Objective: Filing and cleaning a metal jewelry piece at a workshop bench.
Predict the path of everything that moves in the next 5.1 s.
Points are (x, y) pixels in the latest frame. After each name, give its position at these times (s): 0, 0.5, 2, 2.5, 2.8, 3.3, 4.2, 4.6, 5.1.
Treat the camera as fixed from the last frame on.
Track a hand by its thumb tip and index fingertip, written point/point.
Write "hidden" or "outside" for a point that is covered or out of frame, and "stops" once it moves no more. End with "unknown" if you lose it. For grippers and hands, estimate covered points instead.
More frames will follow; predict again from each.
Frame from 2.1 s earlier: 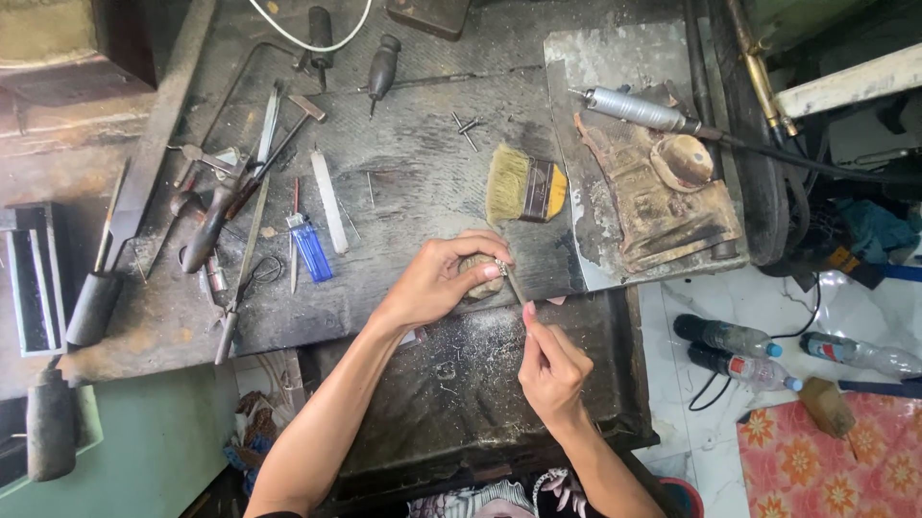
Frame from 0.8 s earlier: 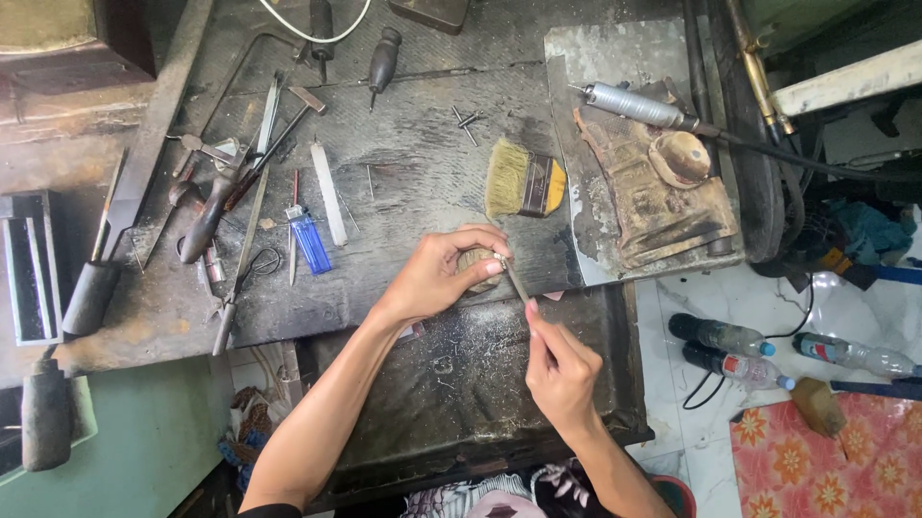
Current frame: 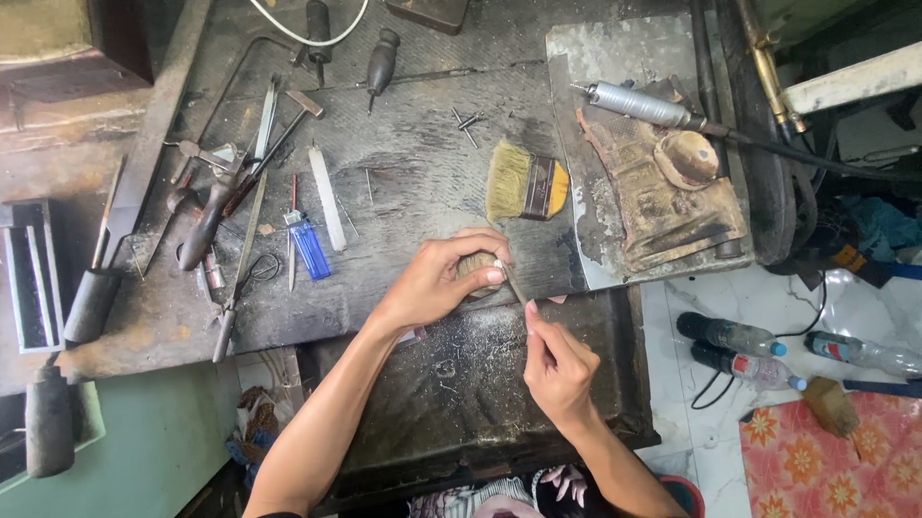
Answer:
small metal hand file: (516, 286) (517, 289) (495, 257) (495, 253) (519, 282) (501, 265) (499, 261) (524, 288) (534, 292)
right hand: (533, 318)/(530, 302) (534, 315)/(529, 302) (522, 284)/(513, 265) (526, 286)/(517, 267) (540, 303)/(534, 287) (528, 296)/(519, 277) (525, 303)/(516, 275) (545, 324)/(543, 302) (553, 330)/(550, 311)

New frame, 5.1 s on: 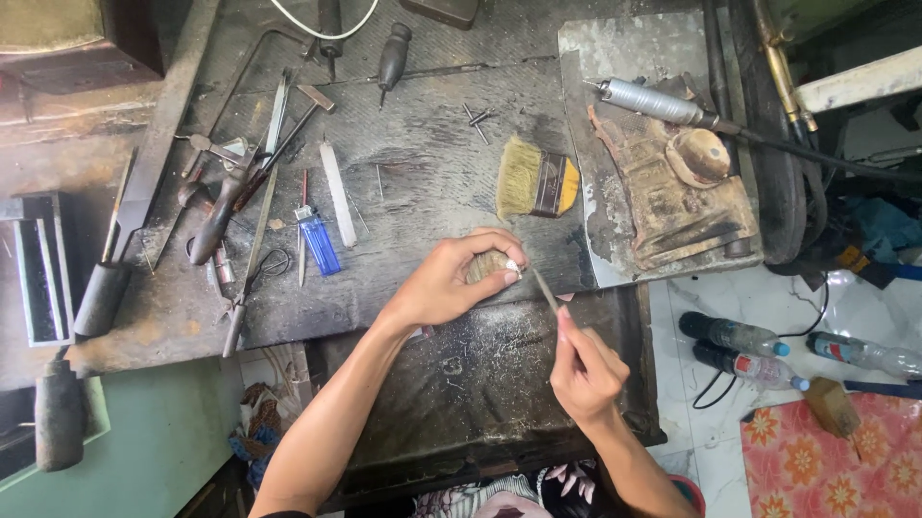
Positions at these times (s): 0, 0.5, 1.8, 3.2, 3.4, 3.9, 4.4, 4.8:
small metal hand file: (545, 288) (530, 292) (515, 264) (529, 281) (545, 282) (514, 258) (512, 252) (522, 244)
right hand: (563, 326)/(561, 307) (554, 331)/(547, 311) (534, 308)/(529, 284) (541, 319)/(544, 297) (554, 319)/(562, 298) (528, 305)/(525, 280) (525, 307)/(524, 281) (536, 294)/(540, 270)

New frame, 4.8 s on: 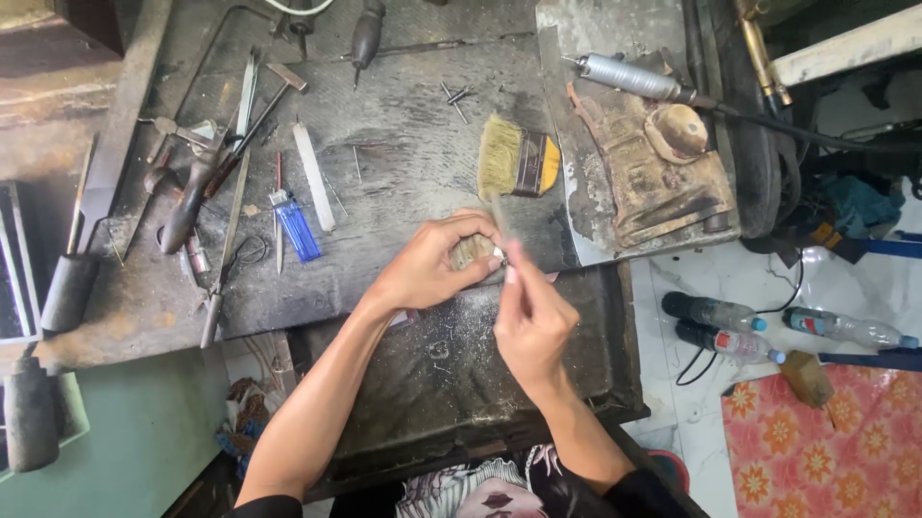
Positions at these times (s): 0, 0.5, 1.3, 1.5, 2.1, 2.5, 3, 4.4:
small metal hand file: (501, 224) (536, 243) (519, 247) (518, 250) (512, 259) (517, 264) (492, 218) (489, 224)
small silver ring: (498, 252) (495, 231) (495, 240) (493, 233) (495, 235) (494, 235) stops
left hand: (490, 267)/(497, 243) (493, 246)/(477, 237) (503, 254)/(499, 227) (495, 244)/(497, 222) (493, 243)/(497, 223) (492, 246)/(489, 226) stops
right hand: (516, 274)/(520, 250) (532, 290)/(554, 259) (526, 292)/(535, 266) (526, 290)/(533, 264) (528, 296)/(528, 274) (531, 295)/(530, 275) (513, 259)/(508, 234) (507, 263)/(504, 239)

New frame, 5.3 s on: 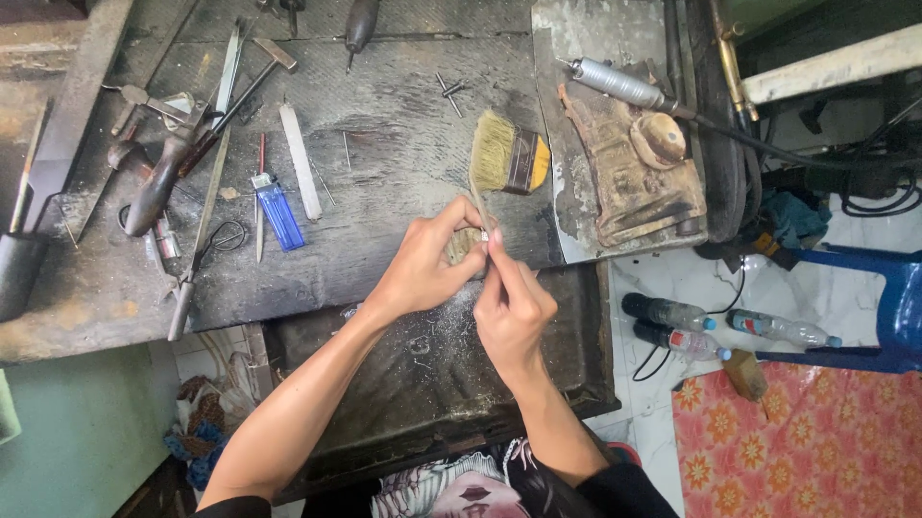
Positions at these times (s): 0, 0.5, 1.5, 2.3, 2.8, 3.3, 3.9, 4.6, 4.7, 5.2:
small metal hand file: (481, 214) (492, 221) (498, 249) (485, 211) (495, 245) (495, 228) (491, 210) (499, 242) (498, 244) (507, 256)
left hand: (483, 246)/(475, 224) (481, 247)/(479, 221) (483, 244)/(472, 230) (487, 244)/(477, 225) (485, 246)/(484, 224) (487, 247)/(474, 237) (488, 253)/(480, 240) (491, 252)/(497, 225) stops
right hand: (498, 261)/(497, 234) (506, 265)/(511, 239) (507, 289)/(507, 265) (499, 261)/(498, 239) (505, 288)/(504, 267) (504, 273)/(503, 251) (500, 263)/(501, 240) (501, 287)/(506, 264) (502, 287)/(505, 265) (510, 295)/(517, 269)

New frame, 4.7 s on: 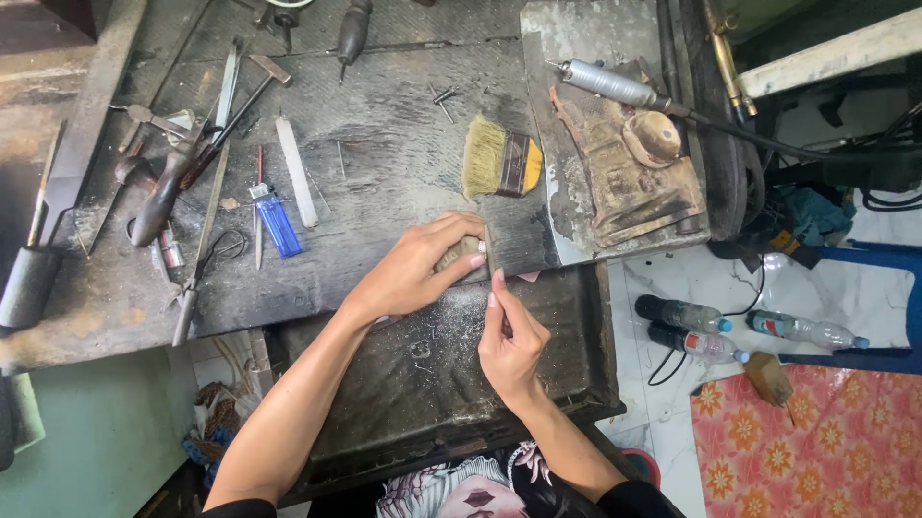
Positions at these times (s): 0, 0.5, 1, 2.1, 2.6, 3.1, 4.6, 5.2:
small metal hand file: (490, 253) (500, 265) (486, 240) (473, 228) (470, 223) (470, 222) (475, 233) (483, 254)
right hand: (495, 296)/(497, 274) (504, 304)/(511, 278) (497, 281)/(496, 255) (497, 273)/(490, 252) (493, 274)/(487, 249) (492, 268)/(486, 244) (492, 280)/(488, 256) (493, 297)/(491, 270)

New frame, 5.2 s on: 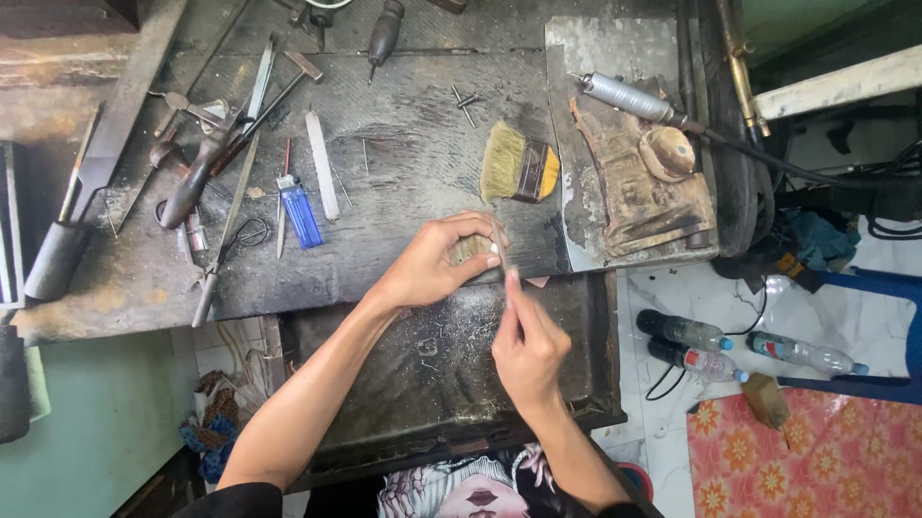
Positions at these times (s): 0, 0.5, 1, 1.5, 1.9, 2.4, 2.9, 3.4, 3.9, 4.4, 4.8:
small metal hand file: (504, 255) (500, 236) (525, 263) (535, 351) (485, 394) (479, 412) (537, 326) (509, 224) (518, 224) (512, 241) (511, 245)
small silver ring: (494, 248) (497, 248) (505, 404) (505, 404) (505, 404) (492, 420) (519, 327) (504, 229) (502, 229) stops
left hand: (495, 262)/(504, 245) (498, 259)/(503, 247) (497, 271)/(500, 244) (496, 271)/(499, 242) (497, 267)/(498, 242) (499, 258)/(503, 239) (499, 264)/(504, 231) (503, 247)/(501, 219) (496, 242)/(498, 219) (490, 239)/(490, 221) (491, 245)/(484, 229)
right hand: (511, 298)/(511, 270) (511, 286)/(511, 260) (527, 295)/(542, 275) (521, 347)/(535, 354) (499, 423)/(511, 395) (501, 425)/(501, 414) (517, 348)/(516, 338) (510, 242)/(513, 229) (533, 255)/(535, 229) (528, 274)/(529, 251) (525, 277)/(529, 255)

